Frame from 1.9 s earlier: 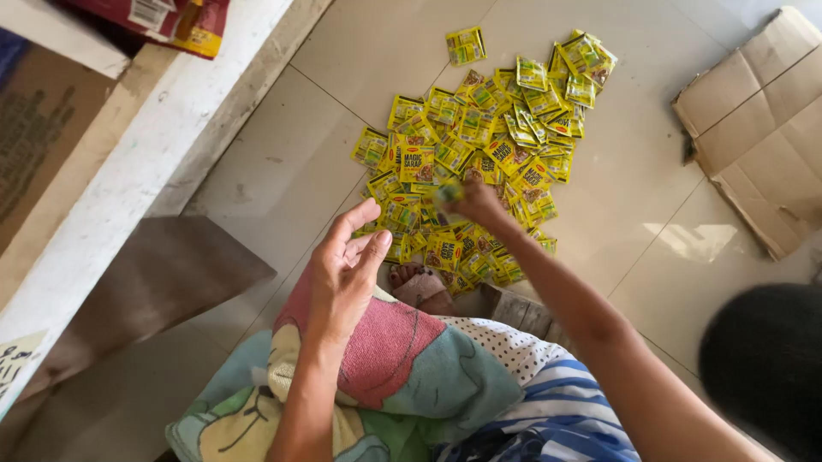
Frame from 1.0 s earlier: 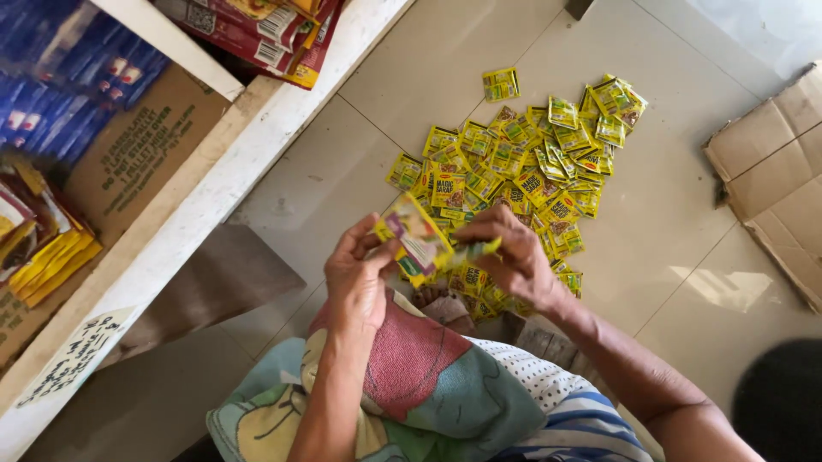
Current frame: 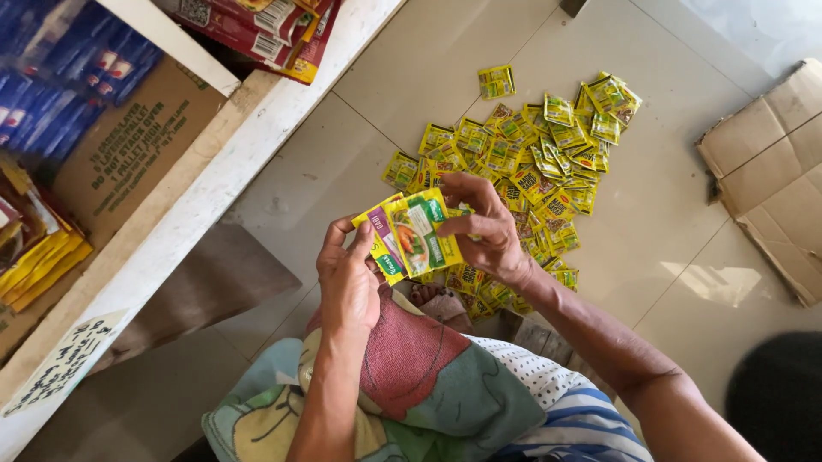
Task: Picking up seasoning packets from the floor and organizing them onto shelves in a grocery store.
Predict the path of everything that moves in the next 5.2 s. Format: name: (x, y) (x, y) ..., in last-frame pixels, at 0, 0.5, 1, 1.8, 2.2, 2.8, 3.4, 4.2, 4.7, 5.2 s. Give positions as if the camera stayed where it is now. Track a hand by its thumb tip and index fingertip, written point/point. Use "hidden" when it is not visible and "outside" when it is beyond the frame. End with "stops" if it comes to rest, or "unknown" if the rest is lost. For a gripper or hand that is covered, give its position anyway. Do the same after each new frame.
bunch of yellow-green Knorr seasoning packets: (408, 236) (369, 232) (369, 232) (370, 229) (373, 227) (375, 229) (379, 223) (385, 228) (386, 231) (396, 227)
pair of yellow-green Knorr seasoning packets: hidden hidden (452, 208) (463, 202) (467, 204) (473, 205) (440, 195) (425, 201) (428, 226) hidden
left hand: (364, 223)/(366, 218) (370, 227)/(351, 215) (369, 226)/(352, 217) (368, 224)/(352, 215) (372, 221)/(357, 210) (375, 223)/(360, 209) (381, 223)/(372, 212) (392, 232)/(377, 207) (391, 230)/(377, 197) (395, 230)/(373, 206)
right hand: (459, 234)/(439, 231) (437, 179)/(432, 169) (447, 226)/(456, 186) (470, 199)/(472, 198) (483, 199)/(488, 203) (481, 198)/(480, 189) (450, 193)/(452, 170) (438, 196)/(432, 196) (438, 218)/(435, 233) (431, 199)/(412, 174)

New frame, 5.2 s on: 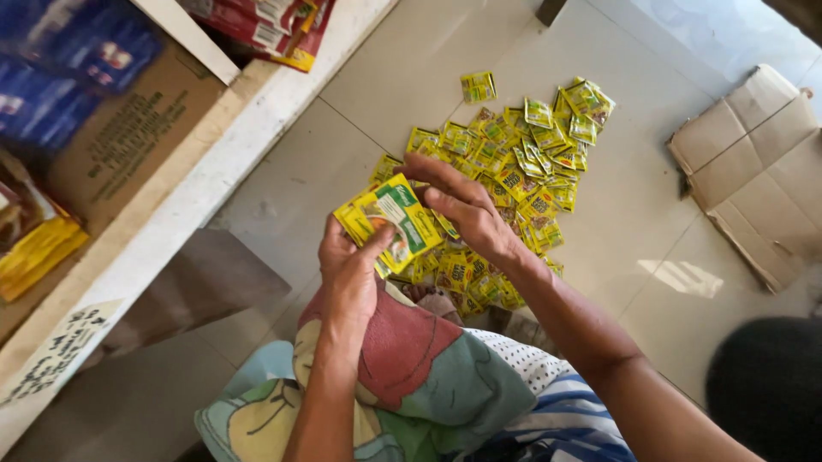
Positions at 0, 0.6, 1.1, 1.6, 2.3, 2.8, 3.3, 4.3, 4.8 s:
bunch of yellow-green Knorr seasoning packets: (390, 225) (398, 228) (389, 217) (344, 216) (288, 223) (297, 226) (333, 229) (303, 232) (266, 230)
left hand: (390, 227)/(368, 205) (399, 235)/(379, 196) (378, 230)/(371, 207) (311, 233)/(305, 200) (309, 236)/(279, 215) (318, 240)/(283, 212) (349, 242)/(324, 213) (319, 242)/(301, 224) (281, 245)/(262, 236)
right hand: (425, 196)/(406, 172) (405, 244)/(402, 192) (422, 213)/(415, 186) (397, 202)/(389, 172) (311, 232)/(300, 209) (329, 223)/(336, 208) (360, 227)/(368, 215) (343, 244)/(325, 208) (329, 257)/(309, 213)

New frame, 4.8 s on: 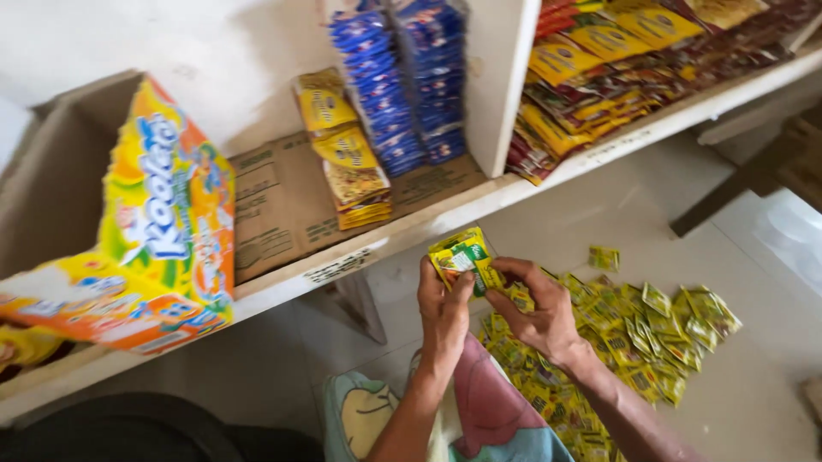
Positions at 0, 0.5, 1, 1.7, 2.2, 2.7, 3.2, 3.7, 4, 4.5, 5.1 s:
bunch of yellow-green Knorr seasoning packets: (464, 261) (311, 228) (243, 176) (245, 152) (253, 149) (266, 147) (284, 139) (283, 145) (278, 145) (261, 138) (261, 138)
left hand: (468, 273)/(458, 264) (335, 237)/(310, 223) (267, 186)/(248, 168) (270, 157)/(242, 146) (278, 152)/(242, 137) (287, 149)/(283, 137) (296, 150)/(291, 132) (290, 156)/(288, 138) (279, 149)/(270, 140) (324, 166)/(333, 162) (330, 166)/(321, 152)
right hand: (490, 296)/(498, 262) (445, 265)/(444, 231) (424, 182)/(421, 167) (407, 172)/(407, 169) (386, 168)/(396, 179) (378, 170)/(383, 181) (385, 170)/(389, 183) (382, 174)/(388, 185) (385, 171)/(389, 184) (371, 173)/(378, 187) (368, 161)/(369, 175)

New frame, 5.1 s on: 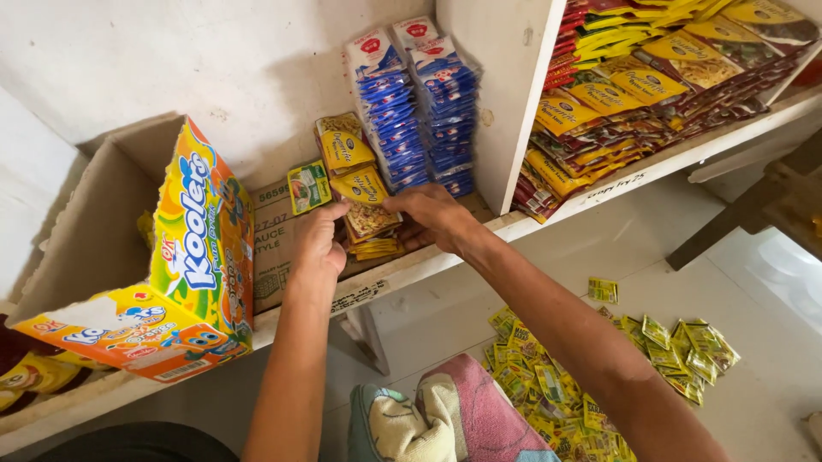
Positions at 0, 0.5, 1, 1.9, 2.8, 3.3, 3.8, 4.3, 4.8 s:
stack of yellow oyster sauce sachets: (366, 207) (364, 205) (354, 203) (322, 219) (286, 207) (308, 126) (316, 128) (313, 128) (303, 119)
left hand: (347, 202)/(338, 189) (351, 198)/(349, 187) (350, 206)/(349, 191) (338, 251)/(260, 194) (293, 215)/(284, 180) (302, 121)/(309, 118) (301, 116)/(301, 123) (294, 118)/(313, 130) (288, 161)/(300, 173)
right hand: (386, 200)/(386, 211) (379, 203)/(384, 202) (379, 197)/(377, 200) (345, 248)/(334, 177) (353, 125)/(342, 108) (352, 131)/(323, 73) (338, 133)/(318, 104) (348, 139)/(347, 126) (319, 149)/(293, 118)

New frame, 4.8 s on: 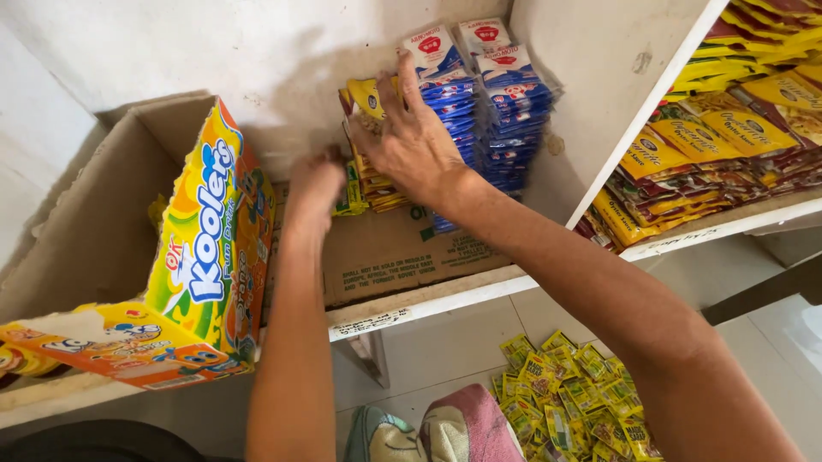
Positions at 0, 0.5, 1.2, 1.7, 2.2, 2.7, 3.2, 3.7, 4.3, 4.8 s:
bunch of yellow-green Knorr seasoning packets: (351, 193) (326, 189) (335, 189) (339, 189) (342, 187) (345, 185) (354, 214) stops
stack of yellow oyster sauce sachets: (366, 112) (364, 118) (364, 121) (363, 120) (366, 119) (365, 120) (366, 123) (361, 122) (359, 123) (376, 127)
left hand: (341, 151)/(350, 164) (385, 214)/(351, 154) (376, 201)/(340, 185) (383, 197)/(338, 188) (373, 206)/(355, 196) (377, 216)/(379, 207) (372, 223)/(377, 205) (373, 222)/(370, 208) (328, 126)/(369, 123) (347, 109)/(357, 112)
right hand: (380, 145)/(358, 110) (383, 155)/(356, 129) (375, 154)/(357, 131) (371, 151)/(361, 132) (375, 148)/(363, 133) (377, 149)/(366, 133) (374, 153)/(359, 132) (375, 153)/(356, 130) (373, 148)/(370, 119) (393, 229)/(393, 221)

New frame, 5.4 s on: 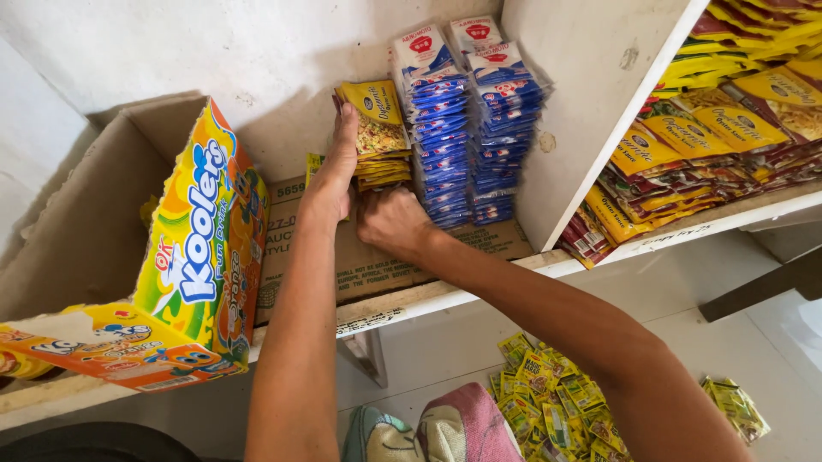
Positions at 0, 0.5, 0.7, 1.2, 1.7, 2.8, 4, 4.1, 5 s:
bunch of yellow-green Knorr seasoning packets: (315, 168) (315, 168) (315, 168) (315, 168) (315, 168) (315, 168) (315, 168) (315, 168) (336, 193)
stack of yellow oyster sauce sachets: (374, 123) (381, 123) (377, 126) (369, 107) (379, 127) (381, 124) (372, 121) (371, 120) (366, 115)
left hand: (348, 106)/(340, 109) (361, 98)/(391, 116) (361, 110)/(385, 121) (366, 102)/(388, 95) (377, 97)/(393, 113) (373, 102)/(399, 129) (375, 87)/(381, 97) (364, 81)/(377, 101) (339, 177)/(320, 162)
right hand: (377, 223)/(380, 215) (381, 227)/(382, 216) (379, 228)/(381, 217) (386, 144)/(366, 109) (401, 118)/(408, 67) (384, 224)/(386, 222) (444, 140)/(452, 87) (458, 156)/(469, 105) (580, 362)/(574, 345)

